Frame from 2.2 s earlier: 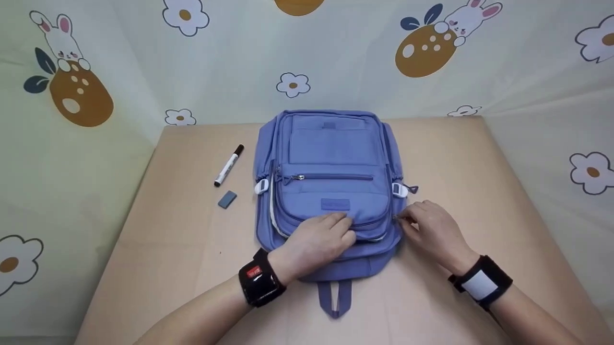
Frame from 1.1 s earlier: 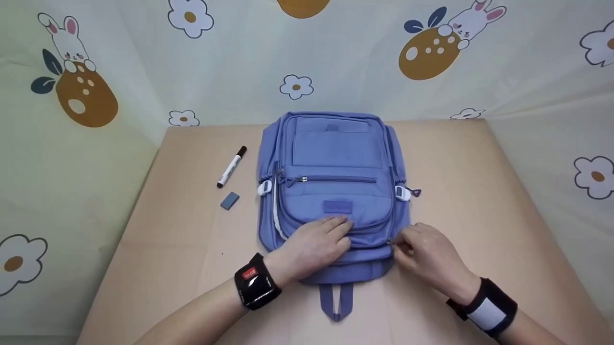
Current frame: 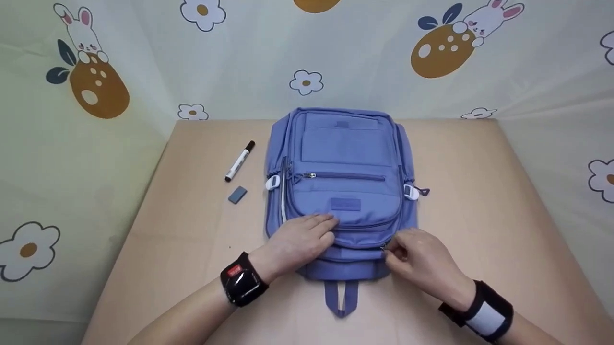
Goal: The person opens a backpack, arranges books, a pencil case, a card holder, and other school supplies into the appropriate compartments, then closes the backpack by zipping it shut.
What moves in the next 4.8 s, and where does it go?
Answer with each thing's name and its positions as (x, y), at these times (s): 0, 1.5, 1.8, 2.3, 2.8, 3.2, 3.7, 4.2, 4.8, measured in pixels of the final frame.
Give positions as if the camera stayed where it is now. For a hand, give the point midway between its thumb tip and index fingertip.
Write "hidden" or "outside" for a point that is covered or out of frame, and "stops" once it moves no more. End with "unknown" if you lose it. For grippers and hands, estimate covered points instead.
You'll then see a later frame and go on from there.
left hand: (318, 237) (306, 239) (306, 240) (306, 246) (311, 245) (330, 251) (351, 259) (330, 253) (316, 255)
right hand: (386, 256) (350, 256) (341, 255) (344, 256) (345, 257) (364, 248) (376, 246) (366, 246) (367, 242)

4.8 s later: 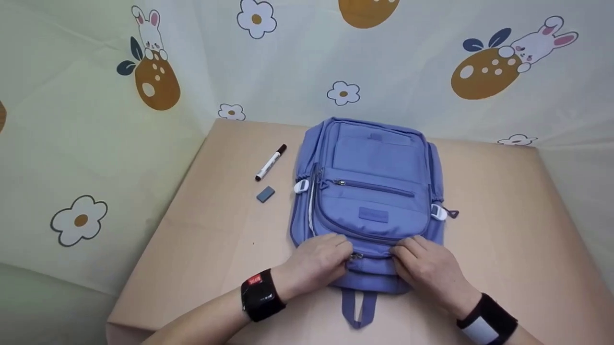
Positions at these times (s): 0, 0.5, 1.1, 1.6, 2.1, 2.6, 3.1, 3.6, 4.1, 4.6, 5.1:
left hand: (339, 260) (322, 253) (323, 256) (322, 256) (313, 251) (306, 245) (305, 244) (308, 242) (302, 239) (296, 221) (298, 219)
right hand: (391, 255) (390, 256) (359, 257) (352, 256) (355, 253) (355, 251) (353, 252) (333, 249) (339, 249) (337, 249) (323, 240)

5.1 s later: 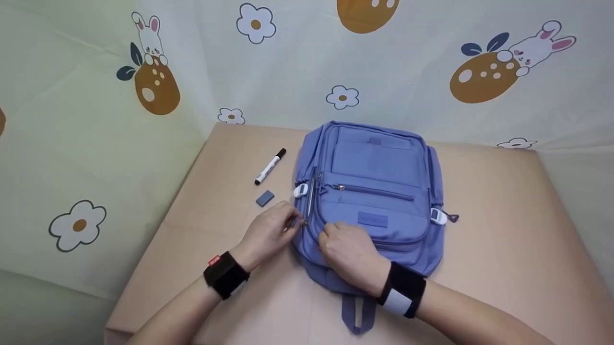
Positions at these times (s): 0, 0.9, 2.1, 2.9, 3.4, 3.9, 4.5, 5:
left hand: (297, 224) (300, 187) (304, 172) (299, 175) (299, 177) (306, 179) (316, 185) (314, 180)
right hand: (322, 245) (325, 246) (323, 246) (392, 212) (416, 209) (414, 211) (414, 211) (409, 204)

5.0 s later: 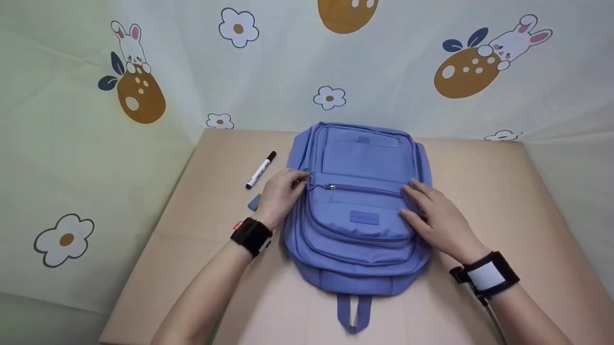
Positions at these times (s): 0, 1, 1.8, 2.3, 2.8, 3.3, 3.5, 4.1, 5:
left hand: (304, 181) (300, 183) (299, 205) (299, 205) (299, 208) (303, 225) (307, 230) (312, 235) (333, 244)
right hand: (399, 201) (320, 196) (328, 199) (378, 238) (384, 244) (384, 243) (385, 243) (396, 242) (404, 237)

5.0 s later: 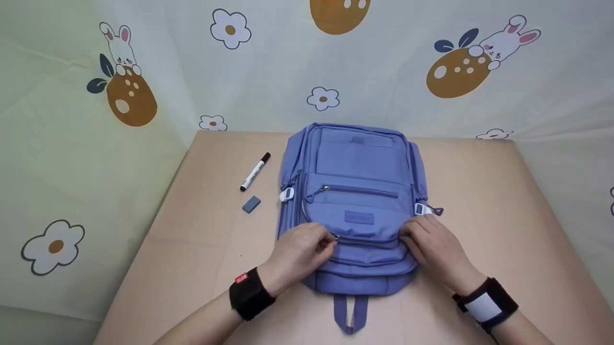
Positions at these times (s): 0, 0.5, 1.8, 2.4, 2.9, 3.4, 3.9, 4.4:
left hand: (329, 245) (344, 248) (330, 237) (329, 237) (329, 237) (335, 237) (373, 243) (367, 244)
right hand: (399, 236) (398, 235) (388, 241) (360, 262) (381, 250) (402, 246) stops

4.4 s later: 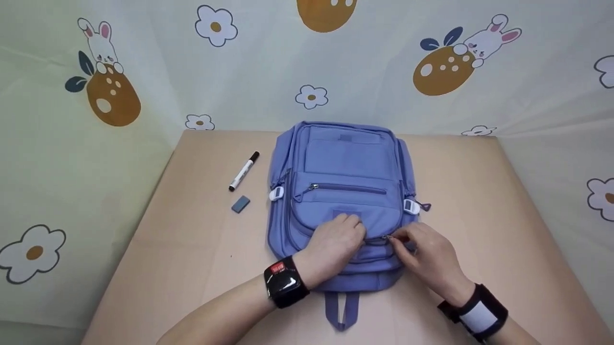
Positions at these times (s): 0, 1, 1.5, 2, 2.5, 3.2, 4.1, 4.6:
left hand: (358, 241) (358, 240) (357, 242) (358, 242) (357, 240) (351, 238) (308, 227) (316, 222)
right hand: (391, 243) (405, 228) (406, 209) (403, 190) (406, 197) (401, 222) (380, 234) (388, 221)

